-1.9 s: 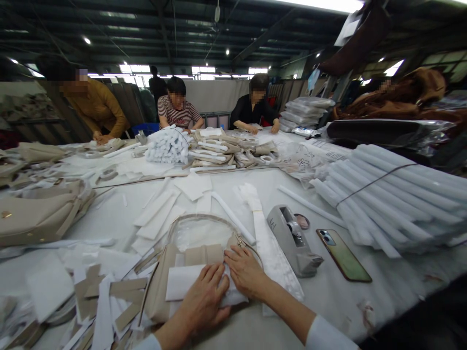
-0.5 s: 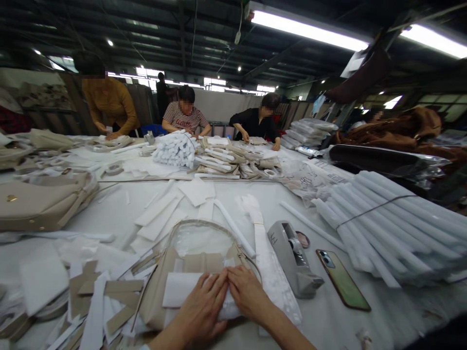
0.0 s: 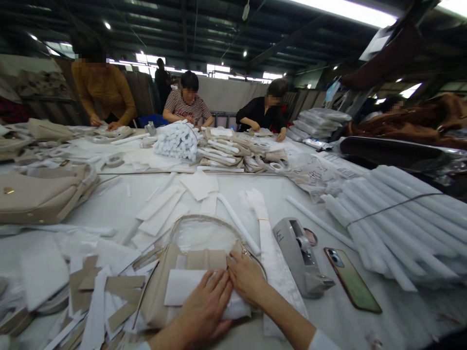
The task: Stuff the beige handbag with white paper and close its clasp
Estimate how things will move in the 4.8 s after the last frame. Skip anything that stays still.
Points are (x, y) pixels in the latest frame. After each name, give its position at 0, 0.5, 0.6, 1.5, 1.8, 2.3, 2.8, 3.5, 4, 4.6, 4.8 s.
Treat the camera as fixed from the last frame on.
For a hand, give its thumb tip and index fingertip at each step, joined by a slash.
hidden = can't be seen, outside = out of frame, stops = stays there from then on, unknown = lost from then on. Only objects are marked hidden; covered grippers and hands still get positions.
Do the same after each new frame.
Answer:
piece of clear tape: hidden hidden hidden hidden (323, 272) (333, 309) (303, 291) (230, 260) (228, 262) (230, 260) (229, 258)
left hand: (230, 321)/(234, 280) (230, 323)/(234, 283) (230, 322)/(233, 283) (220, 318)/(234, 288) (221, 317)/(234, 288) (219, 316)/(233, 288) (228, 323)/(233, 284) (231, 321)/(231, 281) (231, 316)/(231, 279) (227, 289)/(230, 277) (227, 287)/(230, 277)
right hand: (230, 268)/(226, 262) (228, 250)/(230, 249) (239, 242)/(239, 239) unknown

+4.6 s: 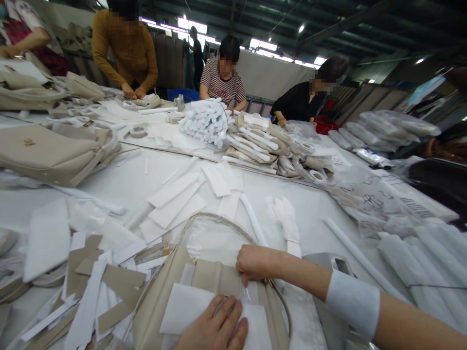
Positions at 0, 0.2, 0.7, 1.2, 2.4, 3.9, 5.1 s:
translucent wrapping strip: (187, 275) (187, 275) (187, 275) (187, 275) (187, 275) hidden (197, 252)
left hand: (238, 335)/(245, 320) (238, 331)/(244, 319) (237, 331)/(244, 320) (235, 339)/(246, 323) outside/(248, 327) outside/(186, 313) (178, 316)/(190, 290)
right hand: (242, 282)/(247, 274) (245, 279)/(246, 276) (245, 279)/(240, 274) (247, 270)/(242, 269) (247, 320)/(235, 293) outside/(173, 307) (196, 230)/(201, 227)

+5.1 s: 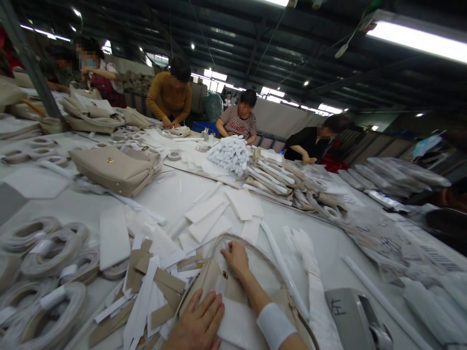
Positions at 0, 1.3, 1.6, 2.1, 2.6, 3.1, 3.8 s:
translucent wrapping strip: (222, 274) (221, 278) (222, 274) (223, 291) (217, 323) (217, 327) (229, 270)
left hand: (213, 333)/(224, 308) (220, 333)/(225, 309) (218, 333)/(224, 307) (217, 333)/(226, 312) (216, 343)/(223, 325) (205, 337)/(220, 306) (214, 337)/(225, 315)
right hand: (225, 251)/(229, 249) (222, 267)/(221, 268) (226, 245)/(225, 252) (229, 289)/(220, 289) (231, 341)/(212, 325) (228, 343)/(213, 333) (242, 239)/(243, 250)

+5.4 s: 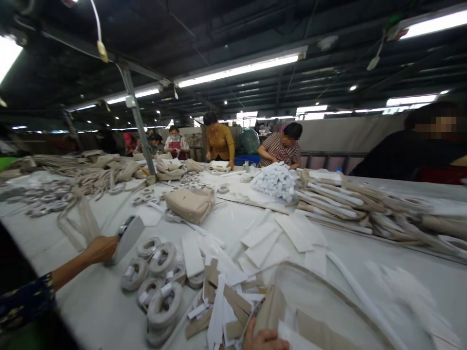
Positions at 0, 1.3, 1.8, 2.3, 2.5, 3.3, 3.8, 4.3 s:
translucent wrapping strip: (288, 321) (288, 321) (288, 321) outside outside outside outside outside

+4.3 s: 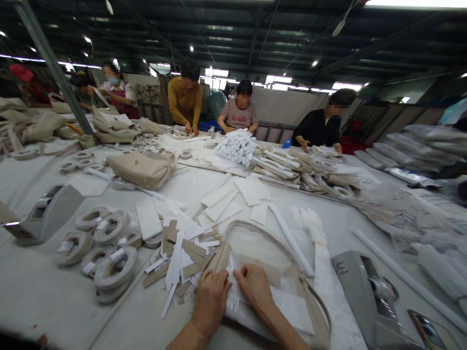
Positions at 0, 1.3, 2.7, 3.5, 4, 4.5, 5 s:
translucent wrapping strip: (233, 287) hidden (235, 265) stops
piece of clear tape: hidden hidden outside (313, 293) (255, 259) (235, 258) (234, 260)
left hand: (227, 281)/(230, 281) (246, 303)/(244, 276) unknown
right hand: (238, 269)/(239, 279) (235, 267)/(232, 259) outside unknown

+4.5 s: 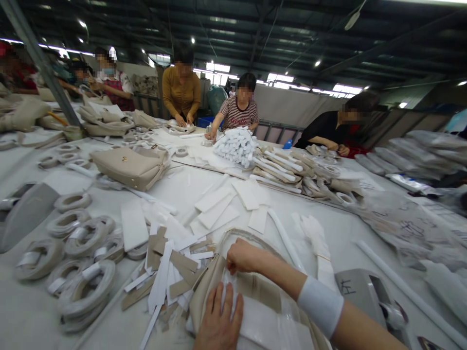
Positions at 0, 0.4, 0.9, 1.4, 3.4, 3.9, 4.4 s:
beige handbag: (252, 309) (252, 309) (252, 309) (252, 309) (252, 309) (252, 309) (244, 318)
coiled beige strap: (86, 236) (86, 236) (86, 236) (86, 236) (86, 236) (77, 229) hidden
left hand: outside/(241, 296) outside/(241, 296) (244, 344)/(241, 296) (245, 348)/(244, 301) (118, 258)/(122, 248) (95, 235)/(93, 234) unknown
right hand: (234, 270)/(231, 272) (231, 273)/(230, 267) (232, 258)/(237, 267) (228, 279)/(238, 285) unknown

